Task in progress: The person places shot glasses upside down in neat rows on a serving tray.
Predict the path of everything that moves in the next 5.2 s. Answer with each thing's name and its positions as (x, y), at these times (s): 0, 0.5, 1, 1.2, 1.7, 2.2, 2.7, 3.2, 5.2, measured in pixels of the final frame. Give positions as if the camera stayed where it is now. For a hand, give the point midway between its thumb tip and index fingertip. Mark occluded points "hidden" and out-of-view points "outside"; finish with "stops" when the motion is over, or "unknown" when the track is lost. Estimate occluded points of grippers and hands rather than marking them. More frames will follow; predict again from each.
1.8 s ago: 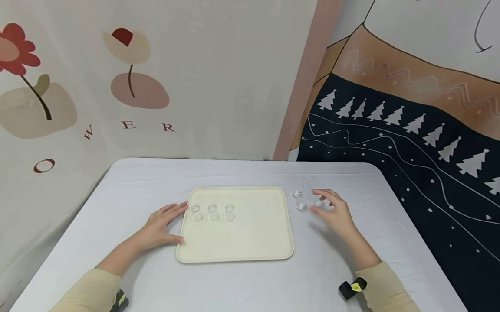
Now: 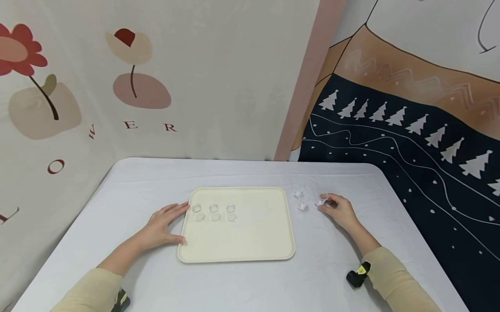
clear shot glass: (322, 202) (324, 202) (326, 201) (324, 203) (316, 204) (306, 206) (295, 204) (277, 206) (248, 212)
right hand: (314, 202) (316, 203) (317, 206) (315, 208) (310, 207) (302, 207) (289, 205) (271, 204) (238, 210)

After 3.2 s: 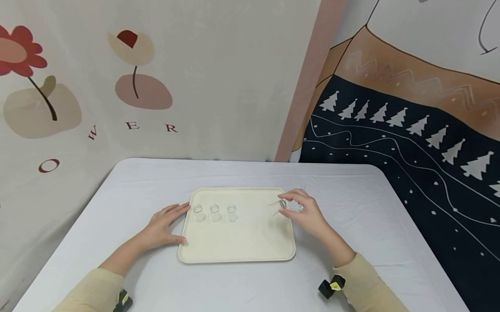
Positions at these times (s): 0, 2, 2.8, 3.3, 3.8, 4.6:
clear shot glass: (277, 206) (249, 213) stops
right hand: (272, 204) (239, 210) (249, 209) (269, 205) (288, 201) (300, 200)

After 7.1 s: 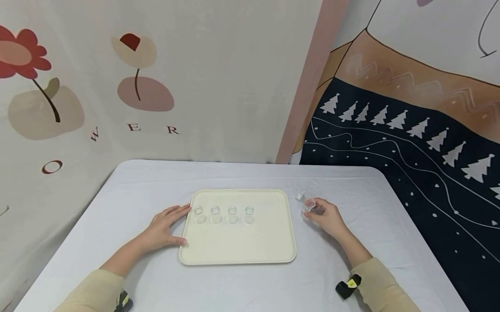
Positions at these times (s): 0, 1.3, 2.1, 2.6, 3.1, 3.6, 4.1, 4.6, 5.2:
clear shot glass: (308, 206) (293, 208) (276, 212) (267, 215) stops
right hand: (299, 209) (290, 207) (269, 206) (258, 210) (255, 212) (257, 210) (279, 200) (294, 193) (296, 191)

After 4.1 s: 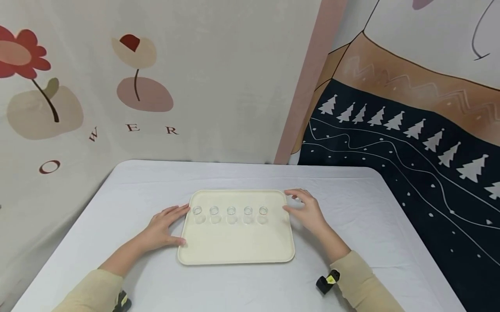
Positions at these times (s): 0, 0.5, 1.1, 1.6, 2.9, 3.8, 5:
clear shot glass: (299, 194) (299, 194) (299, 194) (299, 193) (303, 195) (302, 202) (288, 212)
right hand: (277, 200) (293, 193) (295, 191) (291, 194) (294, 198) (293, 201) (283, 205)

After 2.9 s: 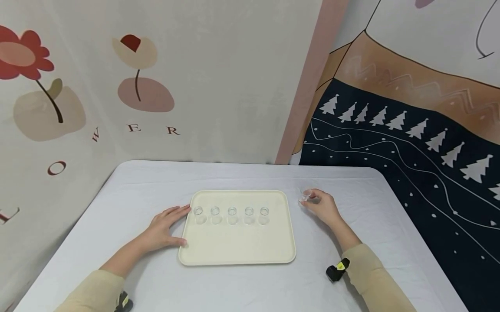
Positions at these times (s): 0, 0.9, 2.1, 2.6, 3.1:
clear shot glass: (305, 196) (304, 202) (289, 212) (282, 215) (280, 216)
right hand: (296, 198) (294, 202) (284, 206) (274, 209) (271, 214)

